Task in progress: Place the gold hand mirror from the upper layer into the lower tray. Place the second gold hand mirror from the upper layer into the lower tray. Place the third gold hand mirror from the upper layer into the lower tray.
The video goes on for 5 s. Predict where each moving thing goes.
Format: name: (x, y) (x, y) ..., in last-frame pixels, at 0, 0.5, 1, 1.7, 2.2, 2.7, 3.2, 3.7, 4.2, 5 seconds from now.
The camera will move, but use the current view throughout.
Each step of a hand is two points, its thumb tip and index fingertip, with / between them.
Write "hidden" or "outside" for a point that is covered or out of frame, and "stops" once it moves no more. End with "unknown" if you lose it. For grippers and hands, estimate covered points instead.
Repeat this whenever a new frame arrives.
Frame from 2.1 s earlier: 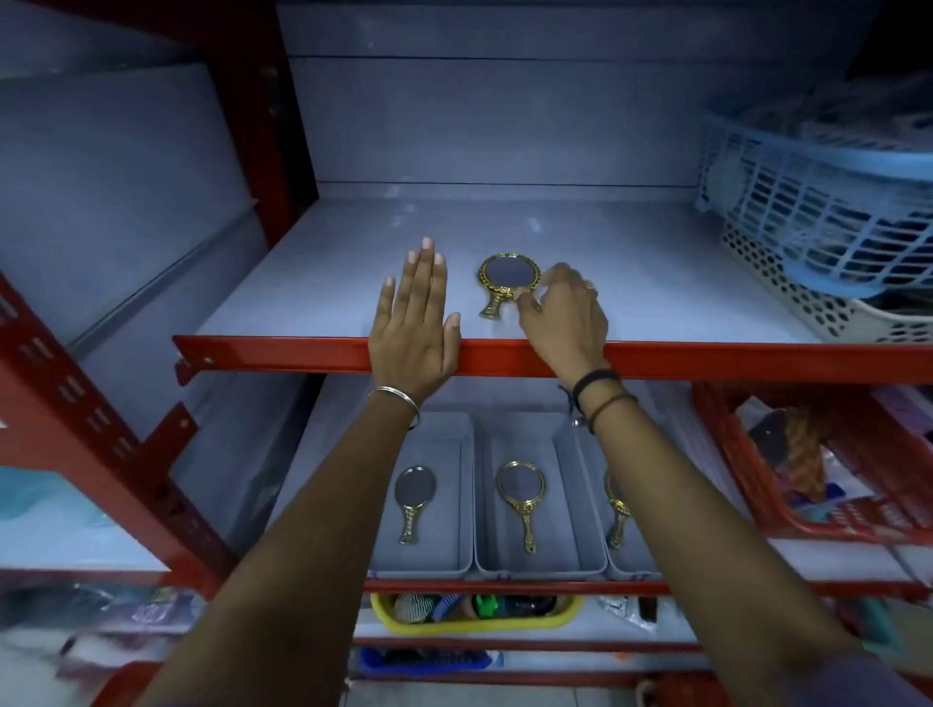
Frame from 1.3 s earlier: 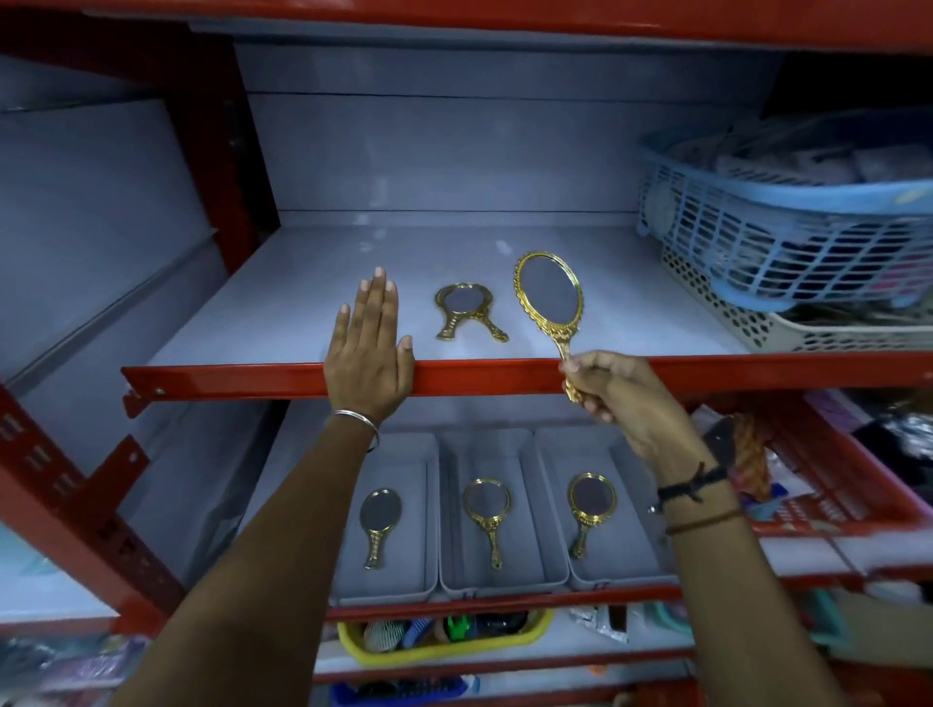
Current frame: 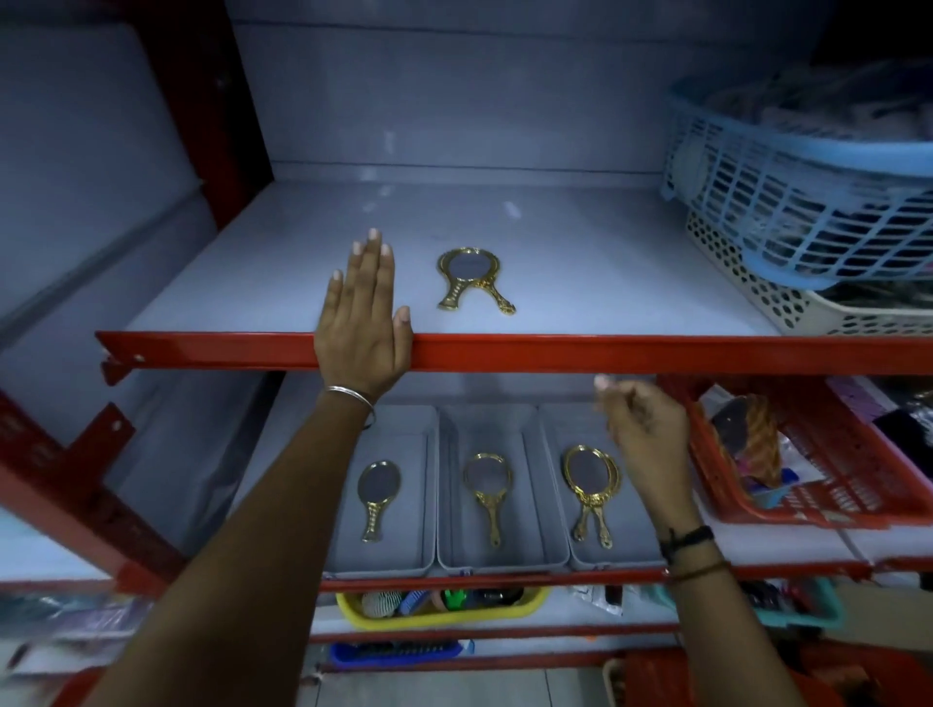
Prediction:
small gold hand mirror with thick handle: (465, 273) (457, 263) (480, 248) (381, 483) (367, 491) stops
round gold hand mirror with slim handle: (493, 292) (493, 292) (493, 292) (493, 292) (493, 292) (493, 292) (480, 260) (527, 296) (498, 469) (484, 483)
left hand: (395, 299)/(370, 243) (396, 304)/(376, 245) (398, 304)/(378, 247) (390, 306)/(374, 248) (389, 307)/(374, 252) (386, 309)/(373, 253) (386, 307)/(371, 254) (386, 306)/(371, 251) (387, 304)/(369, 249) (388, 337)/(376, 285)
right hand: (599, 384)/(599, 416) (445, 288)/(466, 268) (478, 280)/(484, 294) (384, 520)/(389, 530) (372, 505)/(391, 514) (489, 269)/(507, 267) (514, 291)/(512, 294) (535, 381)/(531, 373) (503, 521)/(505, 518) (473, 490)/(477, 491)

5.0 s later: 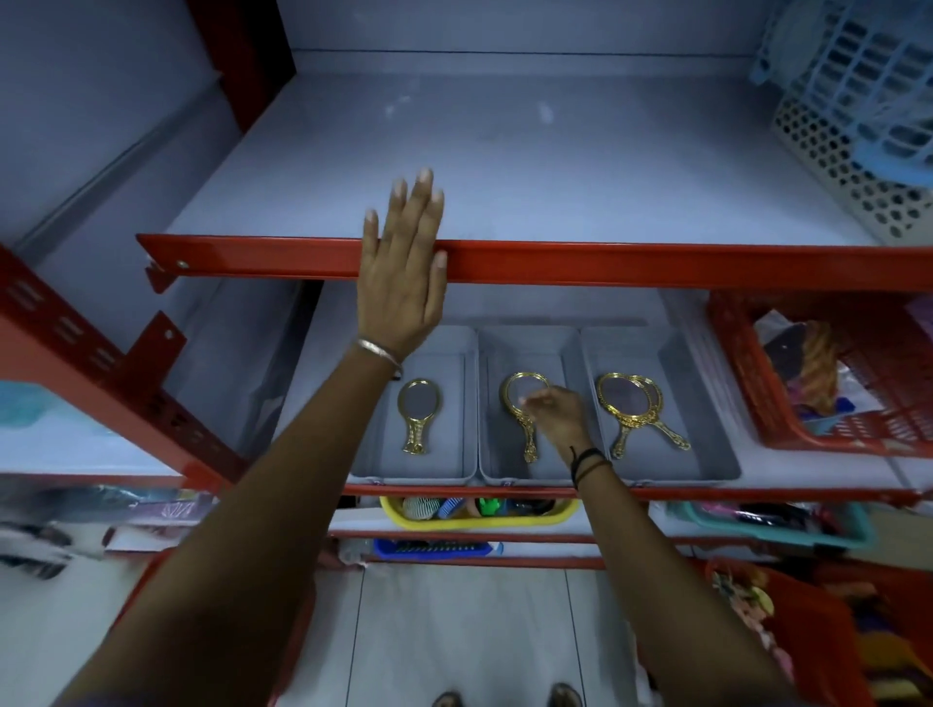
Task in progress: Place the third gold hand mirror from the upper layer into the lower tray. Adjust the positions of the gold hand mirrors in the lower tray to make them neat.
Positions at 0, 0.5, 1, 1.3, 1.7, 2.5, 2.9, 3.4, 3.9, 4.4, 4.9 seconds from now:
ornate oval gold hand mirror: (622, 433) (622, 433) (622, 433) (622, 433) (622, 433) (622, 433) (622, 433) (622, 433) (622, 433) (637, 411) (652, 390)
left hand: (439, 242)/(426, 183) (395, 395)/(394, 365) (395, 410)/(397, 401) (399, 415)/(401, 398) (401, 418)/(399, 391) (480, 373)/(491, 365) (504, 398)/(501, 395) (504, 399)/(501, 397) (506, 406)/(503, 399) (517, 374)/(516, 367) (625, 432)/(618, 418)
right hand: (515, 409)/(521, 409) (438, 413)/(443, 415) (429, 416)/(428, 407) (428, 413)/(429, 403) (426, 416)/(427, 404) (538, 386)/(534, 387) (544, 399)/(553, 390) (549, 403)/(550, 392) (549, 402)/(551, 390) (577, 364)/(576, 367) (660, 423)/(659, 424)

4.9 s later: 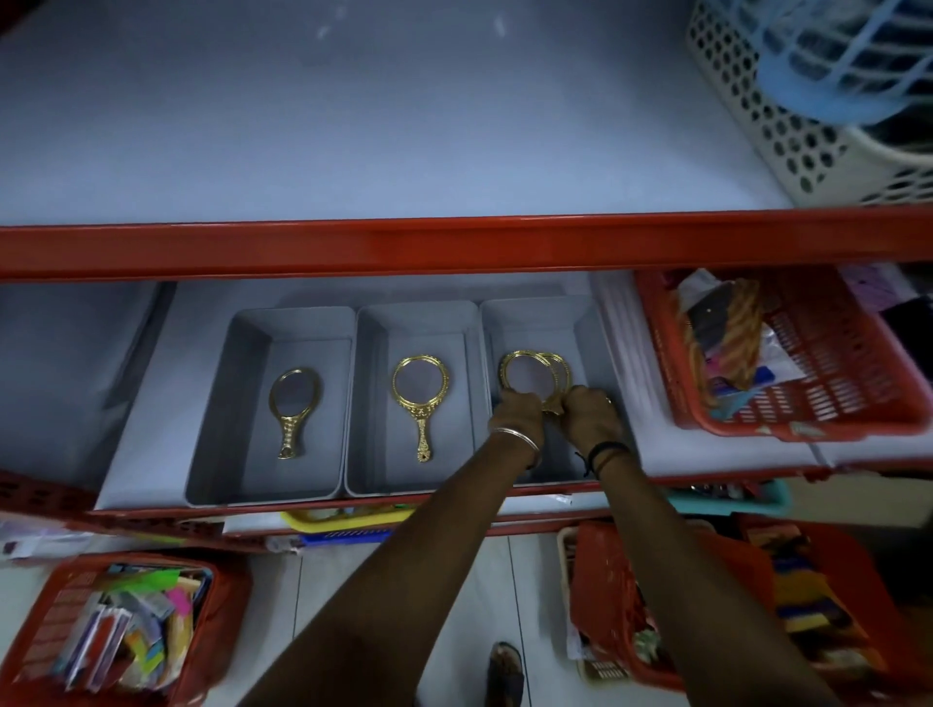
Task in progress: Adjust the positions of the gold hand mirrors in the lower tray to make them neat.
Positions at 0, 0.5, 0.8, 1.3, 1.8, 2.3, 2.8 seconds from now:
ornate oval gold hand mirror: (554, 373) (545, 391) (545, 392) hidden hidden hidden hidden
left hand: (523, 423)/(519, 404) (534, 419)/(526, 410) (538, 420)/(531, 414) (523, 394)/(505, 377) (523, 394)/(510, 379) stops
right hand: (563, 409)/(566, 408) (557, 416)/(554, 424) (551, 424)/(550, 432) (567, 410)/(565, 386) (568, 400)/(561, 378) (565, 404)/(557, 381) (570, 399)/(566, 383)

